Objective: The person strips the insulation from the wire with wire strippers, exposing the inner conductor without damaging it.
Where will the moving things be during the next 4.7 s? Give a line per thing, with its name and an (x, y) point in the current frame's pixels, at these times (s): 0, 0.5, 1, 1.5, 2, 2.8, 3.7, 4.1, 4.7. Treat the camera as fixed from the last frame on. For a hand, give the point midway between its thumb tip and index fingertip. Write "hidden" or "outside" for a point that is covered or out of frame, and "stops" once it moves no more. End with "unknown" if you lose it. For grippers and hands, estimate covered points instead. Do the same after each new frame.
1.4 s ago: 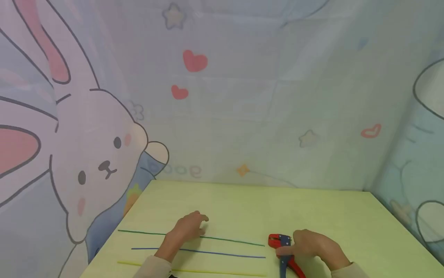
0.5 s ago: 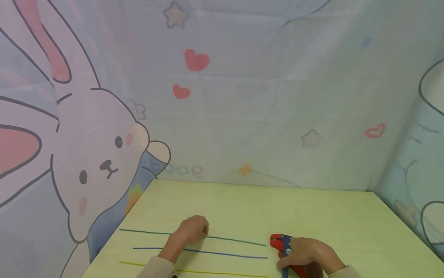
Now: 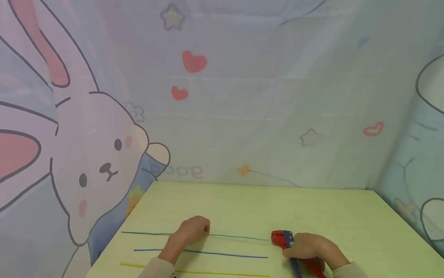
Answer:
red and blue wire strippers: (290, 248) (292, 240) (290, 229) (286, 223) (287, 226) (286, 227) (286, 224) stops
green wire: (195, 234) (198, 229) (198, 227) (197, 225) (197, 222) (202, 221) stops
left hand: (207, 228) (207, 222) (206, 221) (205, 219) (204, 216) (208, 215) stops
right hand: (286, 246) (284, 234) (280, 232) (275, 221) (275, 232) (274, 235) (276, 231) stops

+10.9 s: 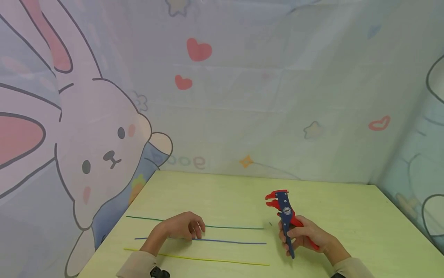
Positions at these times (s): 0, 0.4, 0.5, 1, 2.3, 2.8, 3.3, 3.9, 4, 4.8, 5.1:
blue wire: (201, 239) (201, 239) (201, 239) (199, 236) (198, 219) (202, 217) (203, 217) stops
left hand: (197, 229) (196, 229) (196, 230) (195, 229) (194, 215) (198, 213) (199, 214) (200, 213) (201, 213) stops

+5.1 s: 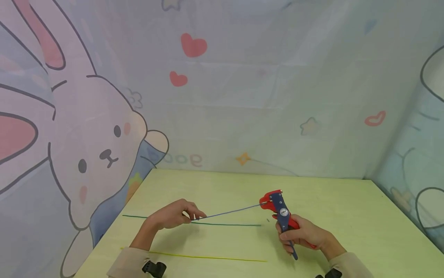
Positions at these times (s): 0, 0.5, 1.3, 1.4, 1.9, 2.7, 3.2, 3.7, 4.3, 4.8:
blue wire: (203, 218) (203, 217) (203, 218) (203, 218) (204, 218) (203, 220) (203, 219) (203, 220) (203, 220) (184, 272)

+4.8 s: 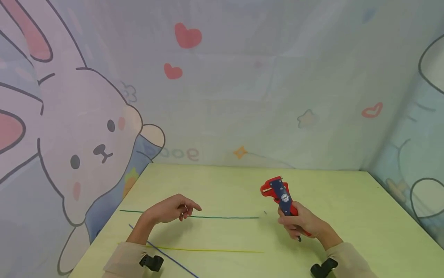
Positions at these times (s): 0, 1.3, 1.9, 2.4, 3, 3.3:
blue wire: (182, 266) (181, 277) (189, 266) (186, 230) (187, 214) (196, 207)
left hand: (195, 205) (193, 264) (192, 261) (198, 228) (201, 208) (209, 201)

